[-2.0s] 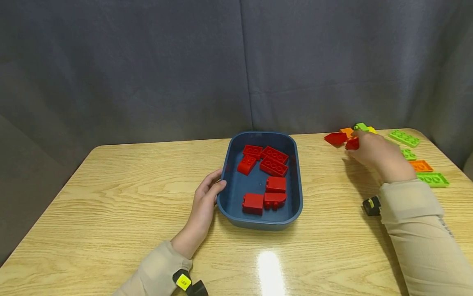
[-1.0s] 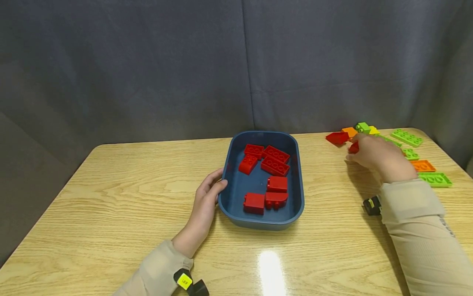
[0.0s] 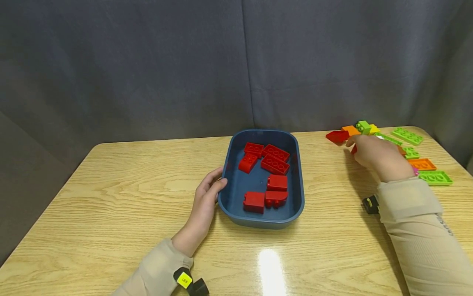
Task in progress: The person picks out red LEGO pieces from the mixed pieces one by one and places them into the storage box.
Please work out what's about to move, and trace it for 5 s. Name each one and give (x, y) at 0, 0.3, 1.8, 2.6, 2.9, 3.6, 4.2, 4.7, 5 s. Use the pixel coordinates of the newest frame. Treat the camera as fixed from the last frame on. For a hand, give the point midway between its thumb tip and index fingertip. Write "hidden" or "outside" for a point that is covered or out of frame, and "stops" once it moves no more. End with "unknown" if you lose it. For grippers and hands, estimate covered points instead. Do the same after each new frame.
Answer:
red curved LEGO brick: (354, 150) (353, 150) hidden (327, 133) (323, 133) (306, 140) hidden hidden hidden
right hand: (347, 148) (345, 148) (330, 138) (322, 136) (319, 136) (303, 140) (284, 150) (274, 157) (264, 163)

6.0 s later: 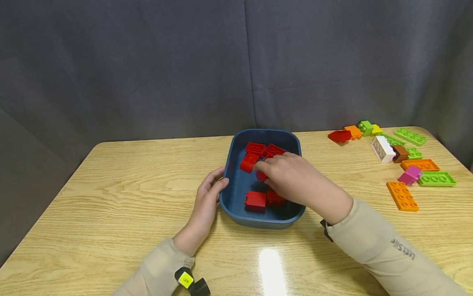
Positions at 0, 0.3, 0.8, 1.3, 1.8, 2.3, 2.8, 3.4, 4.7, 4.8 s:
right hand: (260, 177) (259, 178) (259, 176) (268, 160) (289, 143) (308, 138) (316, 139) (323, 137) (328, 146) (327, 145)

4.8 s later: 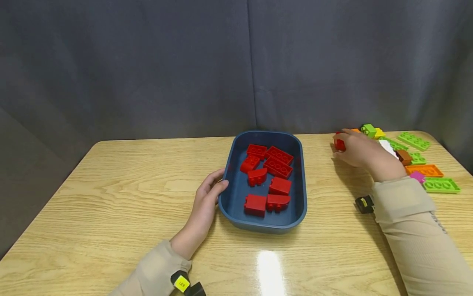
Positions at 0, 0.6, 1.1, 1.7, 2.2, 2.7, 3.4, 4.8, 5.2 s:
red sloped LEGO brick: (341, 144) (337, 144) (333, 147) (332, 151) (326, 144) (315, 133) (283, 155) (259, 184) (260, 185)
right hand: (329, 148) (326, 150) (325, 148) (325, 153) (321, 147) (311, 139) (281, 156) (259, 185) (259, 185)

